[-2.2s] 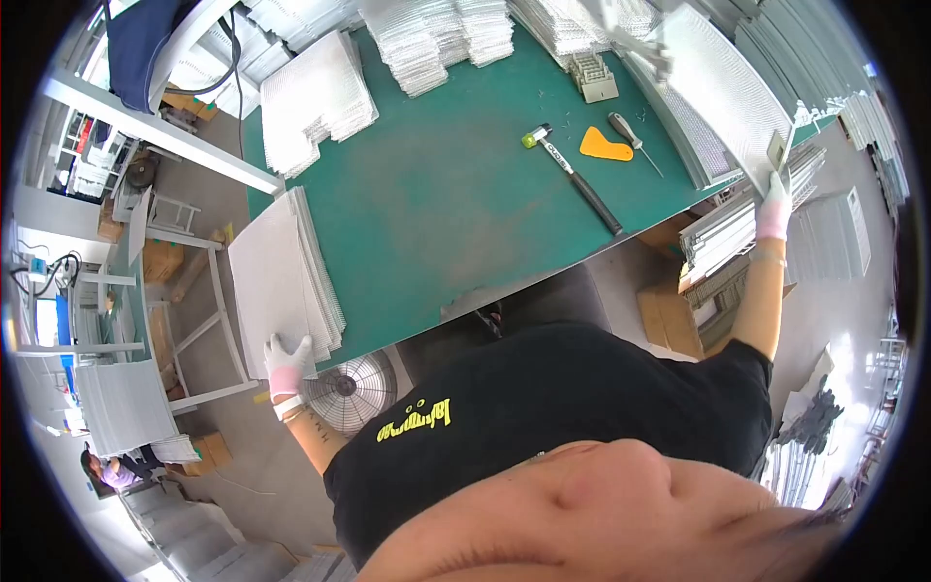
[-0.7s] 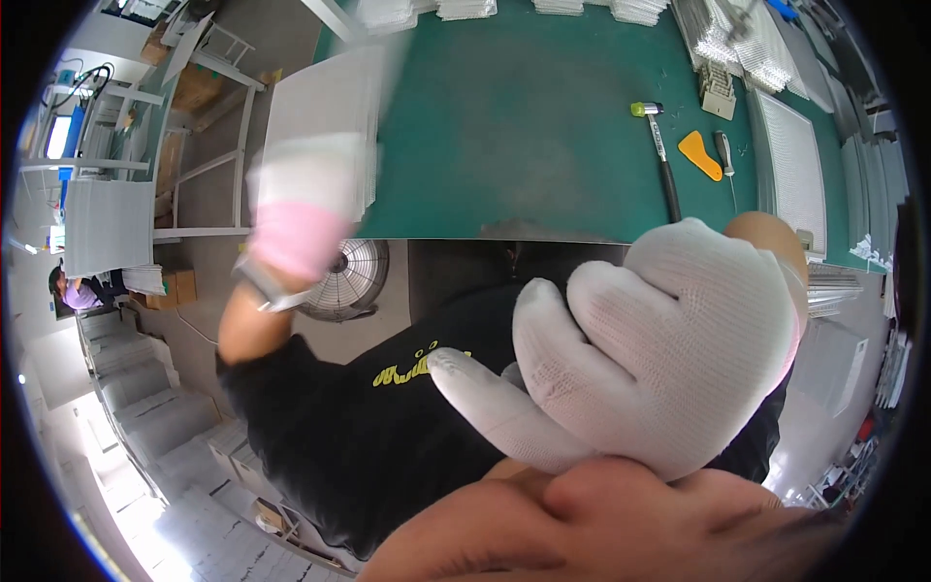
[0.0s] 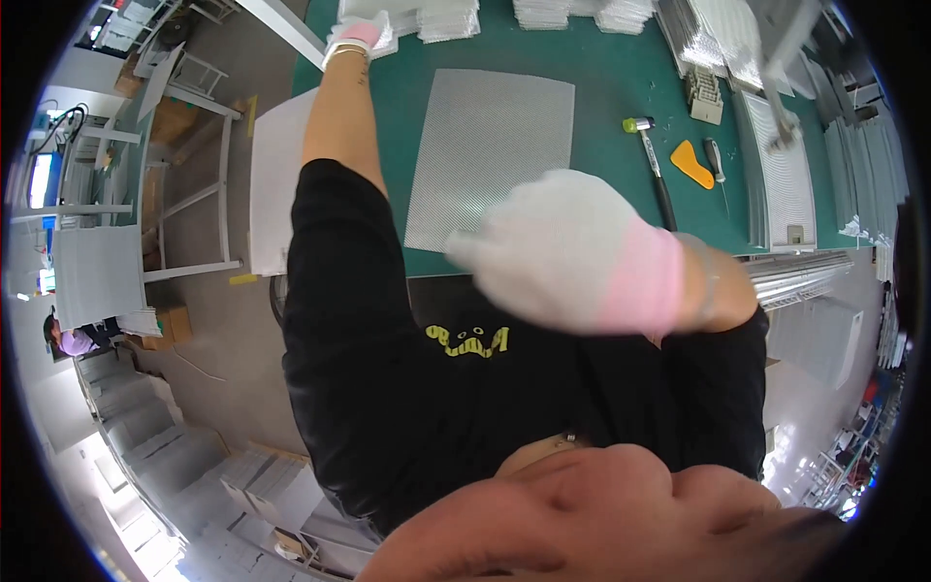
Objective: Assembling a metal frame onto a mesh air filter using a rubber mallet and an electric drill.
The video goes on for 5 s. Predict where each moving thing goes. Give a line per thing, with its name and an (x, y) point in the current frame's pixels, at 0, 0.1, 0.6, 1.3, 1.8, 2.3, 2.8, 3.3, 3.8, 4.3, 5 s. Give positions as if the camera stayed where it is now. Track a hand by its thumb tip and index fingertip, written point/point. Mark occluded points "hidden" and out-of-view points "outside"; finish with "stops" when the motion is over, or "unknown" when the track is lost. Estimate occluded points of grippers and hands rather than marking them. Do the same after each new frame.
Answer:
notched metal mesh sheet: (490, 160) (490, 160) (527, 159) (522, 160) hidden hidden hidden hidden hidden hidden hidden
notched metal mesh sheet: (412, 15) (421, 5) outside (518, 140) (525, 156) (527, 154) (538, 148) stops
left hand: (382, 15)/(346, 21) (397, 15)/(363, 18) outside (477, 209)/(434, 170) (484, 213)/(462, 178) (482, 214)/(464, 177) (482, 207)/(464, 160) (460, 222)/(430, 178) (508, 117)/(493, 74) outside outside
right hand: (506, 267)/(516, 257) (526, 204)/(515, 166) (582, 197)/(574, 154) (599, 201)/(624, 146) (599, 213)/(616, 170) (599, 211)/(606, 178) outside outside outside outside (695, 10)/outside

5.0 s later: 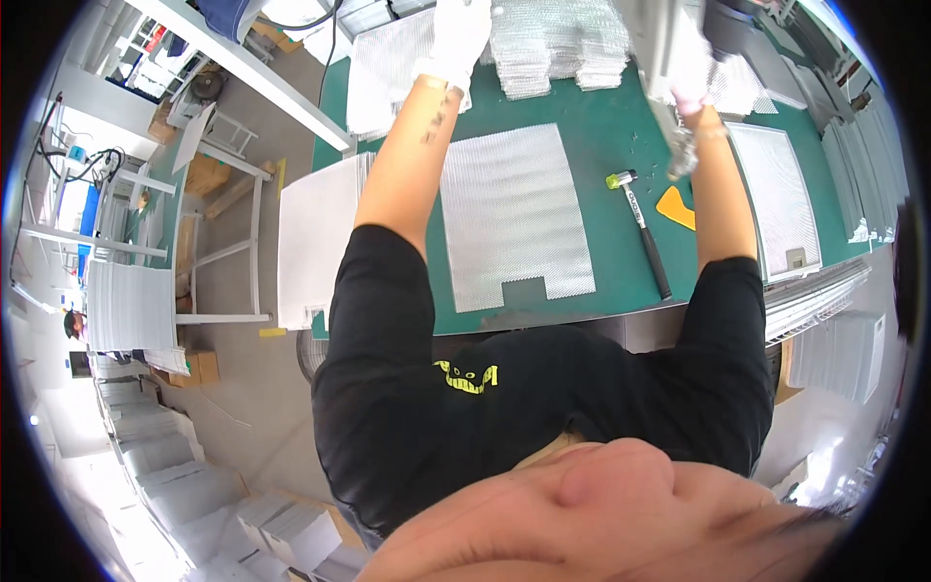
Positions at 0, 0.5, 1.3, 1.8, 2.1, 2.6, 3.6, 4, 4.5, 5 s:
notched metal mesh sheet: (560, 17) (506, 206) (509, 215) (510, 217) (510, 217) (510, 217) hidden hidden hidden hidden
notched metal mesh sheet: (396, 65) (396, 65) (396, 65) (396, 65) (379, 99) (336, 192) (483, 240) (487, 230) (495, 227) (502, 224)
left hand: outside (487, 260)/(447, 220) (489, 261)/(455, 222) (486, 262)/(460, 223) (487, 259)/(468, 218) (335, 232)/(390, 190) (463, 211)/(448, 181) (463, 214)/(449, 186) (460, 214)/(449, 189) (460, 209)/(445, 180)
right hand: (644, 43)/(666, 12) (578, 251)/(582, 212) (574, 258)/(578, 226) (566, 226)/(569, 207) (451, 89)/(441, 73) (510, 189)/(488, 186) (589, 284)/(572, 273) (588, 285)/(570, 274) (585, 297)/(572, 275) (700, 62)/(729, 52)

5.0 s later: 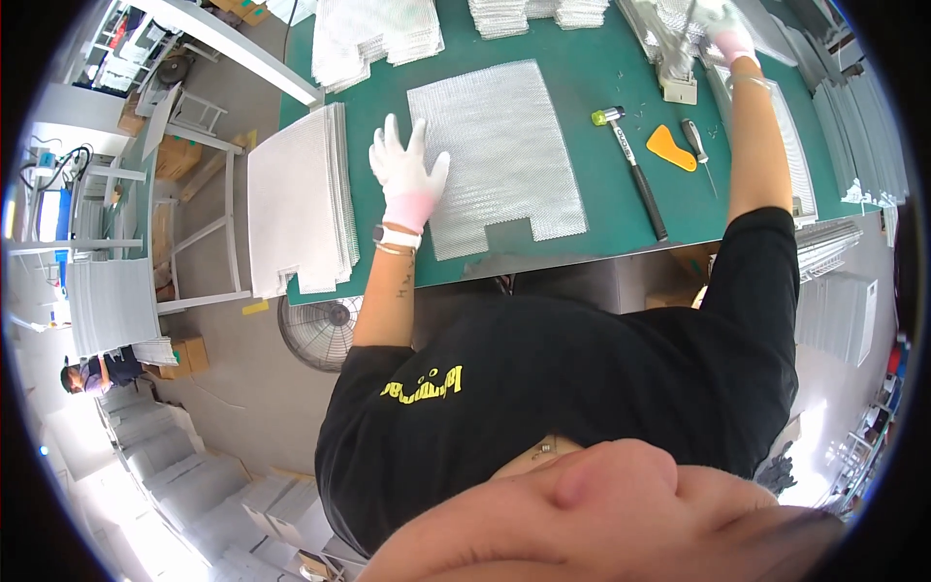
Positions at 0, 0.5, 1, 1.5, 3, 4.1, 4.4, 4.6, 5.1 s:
coarse notched metal mesh sheet: (695, 20) (443, 92) (487, 139) (494, 157) (505, 186) (501, 190) (503, 191) (505, 187) (516, 204)
gray-green plastic latch: hidden hidden hidden hidden (533, 285) (526, 288) (526, 283) (528, 281) (572, 289)
left hand: (437, 155)/(420, 125) (516, 167)/(499, 128) (466, 205)/(414, 158) (469, 210)/(431, 165) (490, 276)/(500, 272) (511, 288)/(520, 290) (520, 341)/(530, 330) (527, 253)/(534, 213) (559, 266)/(567, 227)
right hand: (693, 10)/(723, 5) (544, 214)/(562, 147) (571, 199)/(583, 146) (564, 204)/(574, 168) (539, 289)/(528, 283) (557, 270)/(550, 277) (536, 295)/(524, 288) (543, 276)/(526, 282) (593, 278)/(578, 275)

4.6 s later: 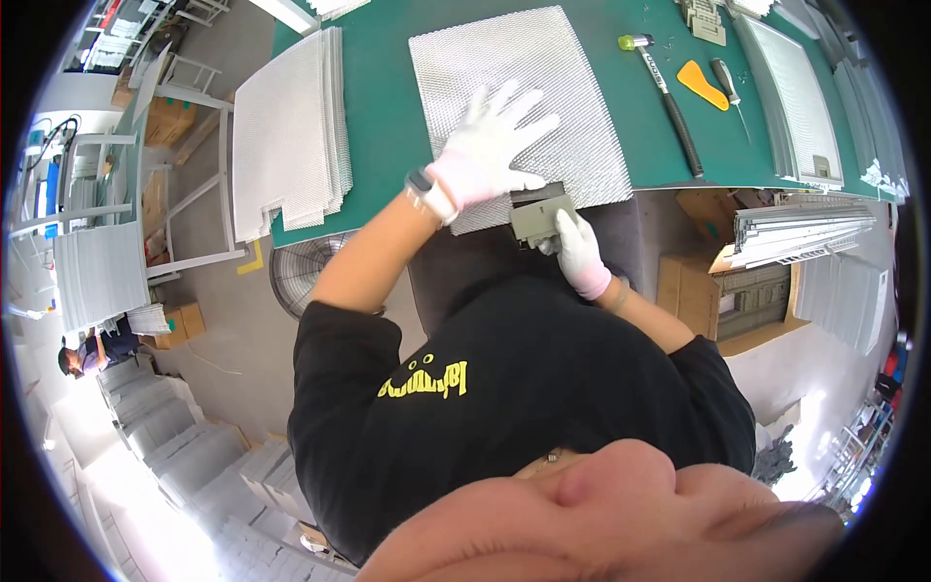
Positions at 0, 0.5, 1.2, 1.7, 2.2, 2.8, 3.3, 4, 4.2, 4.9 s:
coarse notched metal mesh sheet: (519, 113) (531, 134) (528, 144) (522, 74) stops
gray-green plastic latch: (541, 220) (590, 232) (583, 242) (535, 148) (527, 149) stops
long bendable metal frame strip: hidden hidden hidden hidden (789, 253) (751, 247) (712, 236) (560, 186) (529, 265) (606, 221)
short metal frame strip: hidden hidden hidden hidden hidden hidden (681, 227) (645, 289) stops
left hand: (544, 178)/(553, 136) (578, 199)/(588, 156) unknown
right hand: (560, 211)/(539, 219) (614, 218)/(596, 215) (602, 213)/(593, 212) (717, 221)/(722, 221) (731, 256)/(724, 257) (661, 224)/(657, 233) (710, 235)/(691, 239) (732, 218)/(706, 200) (817, 242)/(809, 230) (583, 68)/(591, 57)

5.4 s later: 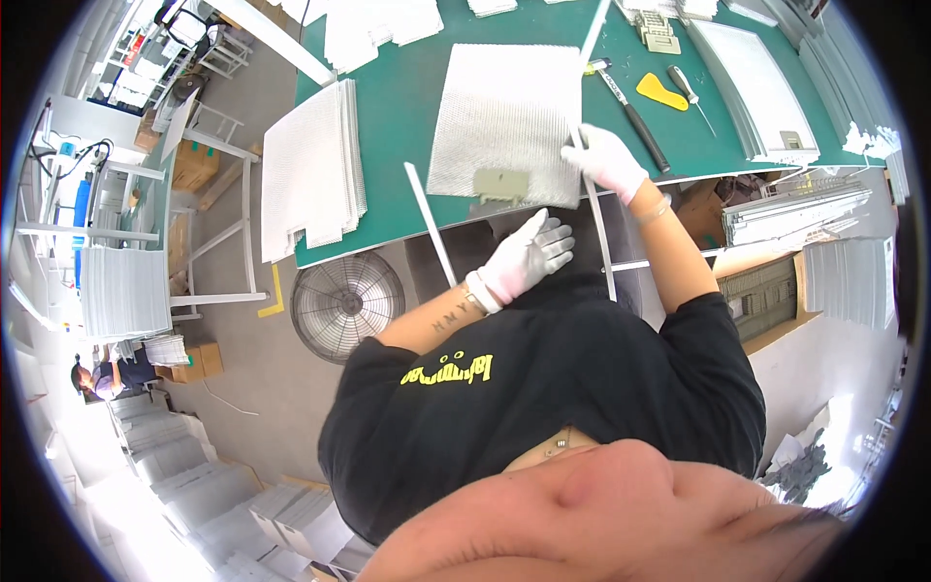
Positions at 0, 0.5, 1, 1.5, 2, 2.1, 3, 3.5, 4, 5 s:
coarse notched metal mesh sheet: (509, 124) (490, 81) (496, 78) (458, 92) (482, 94) (487, 83) (418, 56) outside outside outside
gray-green plastic latch: (502, 185) (491, 133) (497, 128) (478, 141) (500, 138) (506, 137) (475, 187) (448, 42) (462, 38) (466, 79)
long bendable metal frame strip: (604, 247) (603, 267) (602, 271) (617, 251) (613, 231) (615, 233) (597, 234) (484, 181) (487, 163) (487, 162)
left hand: (537, 206)/(558, 214) (545, 123)/(559, 121) (557, 111)/(569, 110) (557, 117)/(569, 116) (408, 152)/(431, 142) (412, 147)/(440, 133) (349, 261)/(349, 205) (325, 103)/(313, 88) (353, 83)/(332, 64) (366, 81)/(354, 58)
right hand: (564, 150)/(571, 142) (589, 186)/(588, 156) (584, 190)/(591, 159) (579, 135)/(574, 117) (559, 118)/(569, 121) (570, 119)/(580, 124) (582, 146)/(573, 89) (573, 4)/(579, 0) (581, 24)/(608, 42) (583, 24)/(593, 24)

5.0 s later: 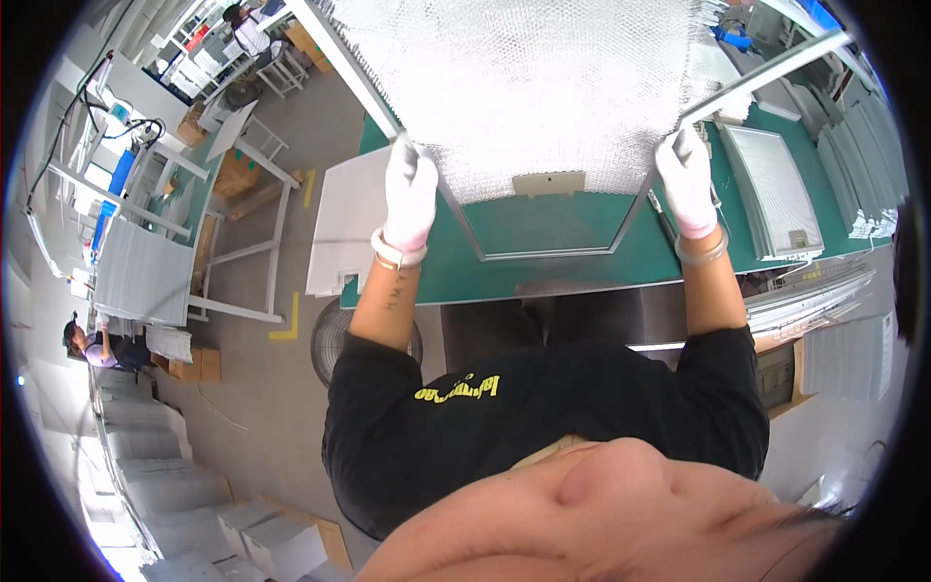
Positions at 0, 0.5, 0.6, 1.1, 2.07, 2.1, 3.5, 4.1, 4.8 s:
coarse notched metal mesh sheet: (538, 87) (542, 95) (541, 103) (544, 130) (549, 176) (550, 176) (567, 259) (564, 286) (552, 182)
gray-green plastic latch: (548, 183) (554, 186) (550, 188) (550, 204) (548, 242) (547, 242) (551, 208) (539, 220) (544, 230)
long bendable metal frame strip: (547, 253) (546, 246) (545, 245) (547, 241) (549, 248) (549, 248) (551, 205) (537, 215) (544, 237)
left hand: (456, 158)/(448, 132) (457, 154)/(451, 141) (458, 153)/(451, 139) (463, 173)/(455, 164) (489, 224)/(480, 202) (486, 223)/(478, 202) (447, 270)/(496, 253) (474, 348)/(486, 340) (463, 176)/(467, 165)
right hand: (644, 143)/(652, 143) (649, 137)/(663, 159) (644, 139)/(658, 161) (641, 166)/(641, 143) (614, 219)/(617, 199) (614, 218)/(617, 198) (691, 266)/(678, 236) (703, 317)/(675, 294) (669, 133)/(641, 108)

